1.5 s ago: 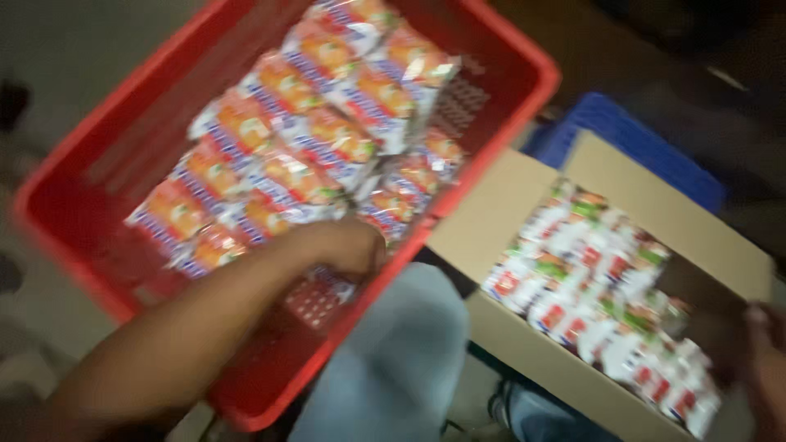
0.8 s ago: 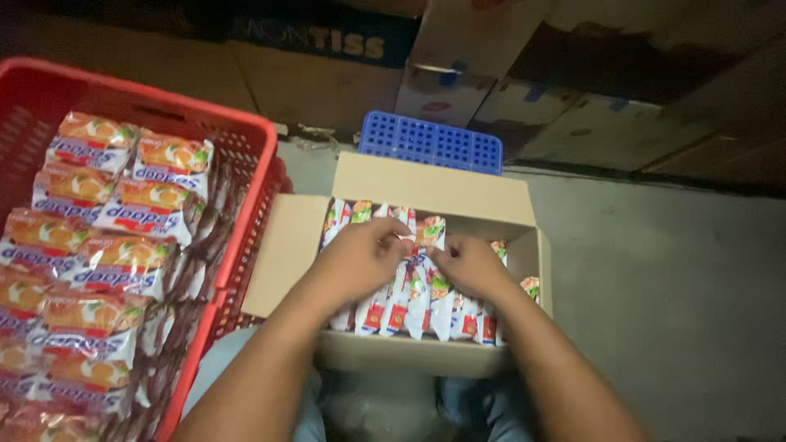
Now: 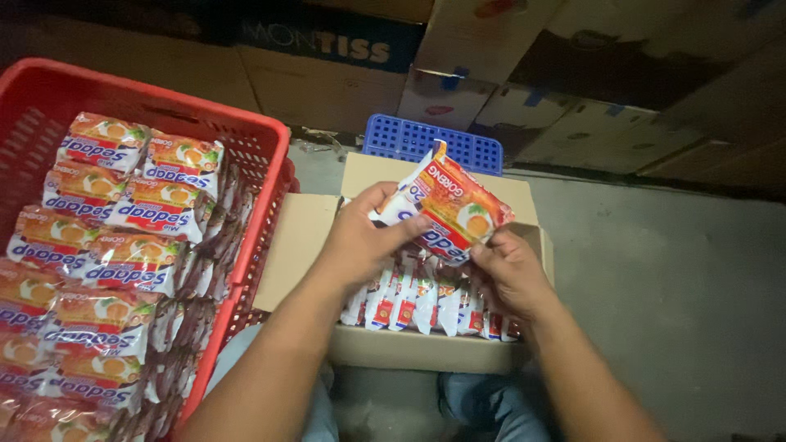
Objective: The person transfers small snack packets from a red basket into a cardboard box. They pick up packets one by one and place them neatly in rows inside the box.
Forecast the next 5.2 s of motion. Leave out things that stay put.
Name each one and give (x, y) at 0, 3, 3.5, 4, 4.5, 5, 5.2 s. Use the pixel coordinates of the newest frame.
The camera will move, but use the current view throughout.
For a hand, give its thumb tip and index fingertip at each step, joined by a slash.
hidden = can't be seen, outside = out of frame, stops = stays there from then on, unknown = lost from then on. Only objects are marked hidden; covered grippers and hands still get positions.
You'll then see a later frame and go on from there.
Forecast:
orange and white Sedaap noodle packet: (445, 206) (227, 379) (216, 383) (225, 384) (176, 420) stops
orange and white Sedaap noodle packet: (416, 234) (416, 234) (416, 234) (416, 234) (416, 234) (419, 239) (449, 235)
left hand: (428, 230)/(414, 202) (242, 394)/(238, 393) (219, 434)/(231, 416) (234, 419)/(236, 422) (214, 359)/(211, 376) (408, 227)/(413, 219) (425, 225)/(429, 217)

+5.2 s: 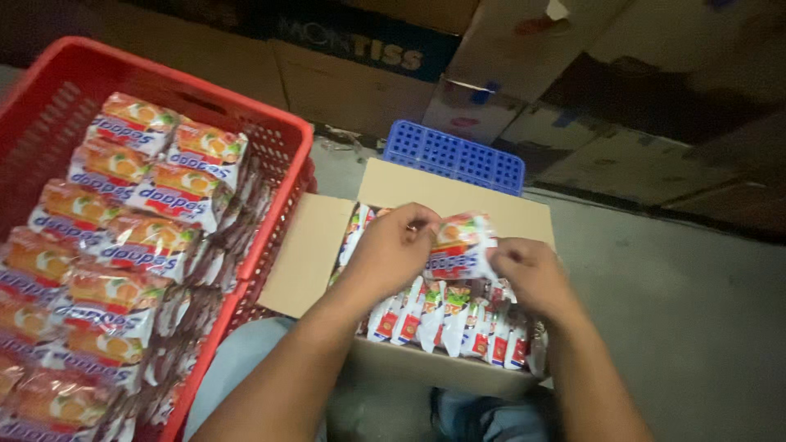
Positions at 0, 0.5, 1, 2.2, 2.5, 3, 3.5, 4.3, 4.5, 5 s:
orange and white Sedaap noodle packet: (459, 248) (510, 221) (198, 135) (284, 213) (284, 211) (267, 201) stops
orange and white Sedaap noodle packet: (405, 242) (405, 242) (405, 242) (405, 242) (405, 242) (405, 242) (401, 245) (458, 184) (263, 126) (247, 257)
left hand: (436, 237)/(441, 229) (481, 270)/(467, 231) (195, 196)/(136, 160) (273, 217)/(286, 236) (274, 215)/(284, 226) (284, 205)/(288, 226) (393, 220)/(395, 229) (439, 201)/(433, 194) (283, 190)/(246, 161) (251, 284)/(242, 287)
right hand: (496, 264)/(492, 270) (551, 262)/(534, 257) (531, 253)/(538, 244) (534, 260)/(547, 248) (534, 262)/(549, 248) (514, 246)/(522, 236) (409, 270)/(413, 270) (489, 241)/(491, 237) (542, 243)/(554, 230) (526, 250)/(558, 241)

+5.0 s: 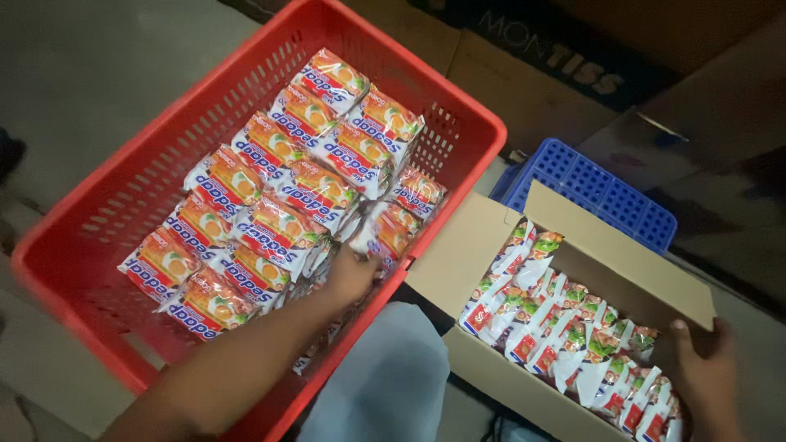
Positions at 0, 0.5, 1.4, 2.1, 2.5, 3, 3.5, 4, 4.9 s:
orange and white Sedaap noodle packet: (386, 233) (392, 231) (398, 221) stops
orange and white Sedaap noodle packet: (538, 258) (538, 258) (538, 258) (537, 264) (575, 264) (704, 247) (426, 184) (362, 265) (374, 252)
left hand: (381, 259)/(371, 259) (392, 239)/(382, 248) (392, 234)/(387, 244) (547, 214)/(544, 208) (581, 218)/(574, 212) (673, 286)/(644, 275) (425, 226)/(414, 189) (358, 278)/(341, 285) (373, 262)/(368, 280)
right hand: (679, 327)/(718, 330) (689, 336)/(725, 335) (690, 339)/(723, 333) (528, 304)/(525, 281) (599, 302)/(603, 293) (720, 313)/(737, 322) (698, 335)/(720, 330) (674, 336)/(707, 321) (685, 341)/(717, 324)

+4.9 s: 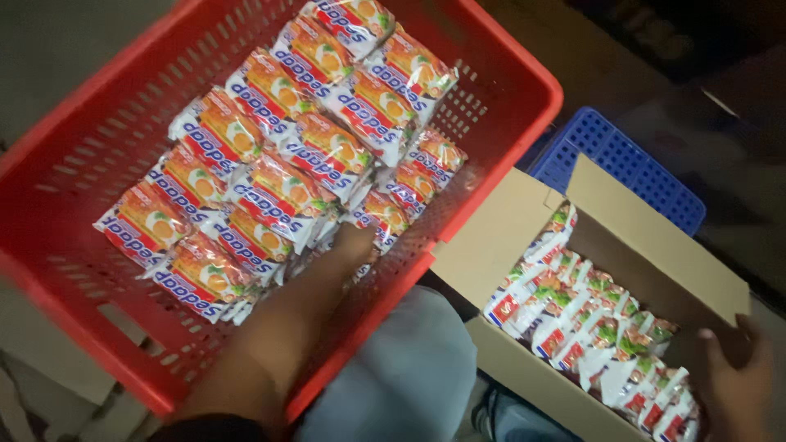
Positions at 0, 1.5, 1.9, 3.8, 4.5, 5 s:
orange and white Sedaap noodle packet: (553, 236) (648, 238) (738, 217) (354, 245) hidden hidden
left hand: (377, 229)/(369, 248) (614, 193)/(602, 185) (731, 275)/(695, 221) (355, 252)/(351, 283) (490, 171)/(491, 178) (649, 375)/(636, 363)
right hand: (703, 338)/(738, 323) (664, 286)/(673, 279) (707, 288)/(714, 292) (712, 309)/(723, 315) (745, 383)/(730, 368) (738, 418)/(731, 418)

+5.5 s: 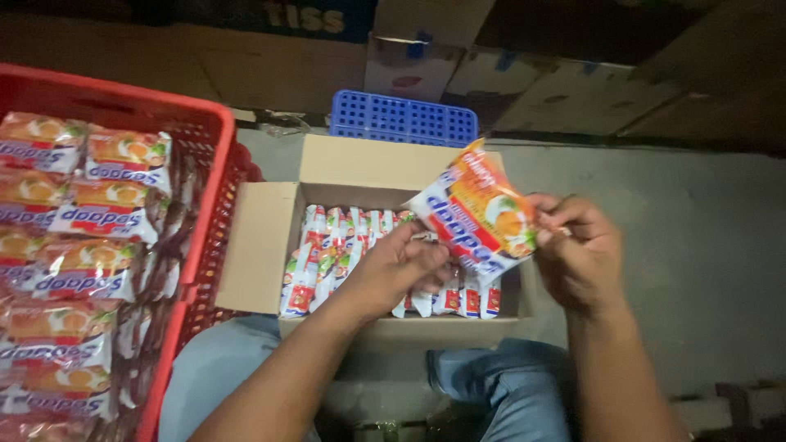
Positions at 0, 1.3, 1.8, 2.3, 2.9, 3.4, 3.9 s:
orange and white Sedaap noodle packet: (476, 214) (157, 404) (176, 392) (155, 365) stops
orange and white Sedaap noodle packet: (490, 298) (490, 298) (490, 298) (490, 298) (490, 298) (508, 235) (383, 195)
left hand: (446, 258)/(442, 242) (199, 405)/(207, 410) (203, 405)/(214, 419) (216, 414)/(219, 423) (260, 202)/(265, 191) (413, 253)/(421, 240) (374, 234)/(359, 206)

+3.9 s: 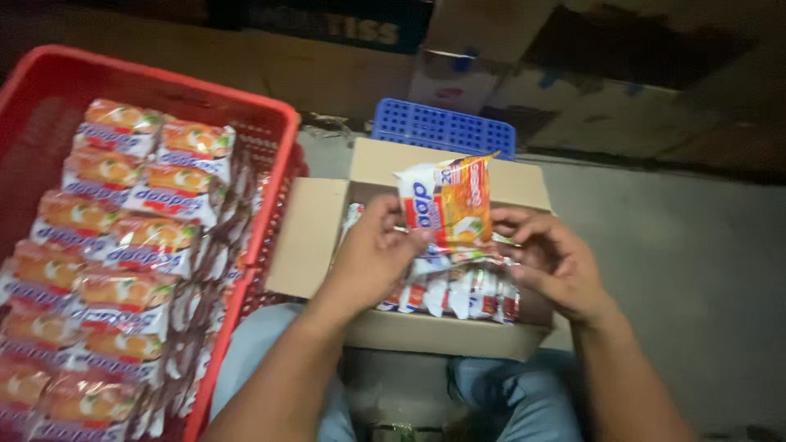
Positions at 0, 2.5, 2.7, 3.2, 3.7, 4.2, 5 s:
orange and white Sedaap noodle packet: (447, 209) (178, 399) (178, 399) hidden hidden hidden hidden
orange and white Sedaap noodle packet: (506, 298) (506, 298) (506, 298) (509, 284) (536, 201) (363, 157) (274, 208)
left hand: (429, 245)/(413, 217) (212, 399)/(210, 400) (229, 233)/(239, 213) (455, 254)/(461, 241) (480, 248)/(460, 219) (355, 203)/(339, 159) (279, 223)/(282, 230)
right hand: (513, 277)/(523, 249) (538, 247)/(532, 230) (541, 254)/(531, 238) (508, 280)/(509, 269) (574, 229)/(575, 209) (543, 211)/(559, 191) (532, 231)/(563, 209)

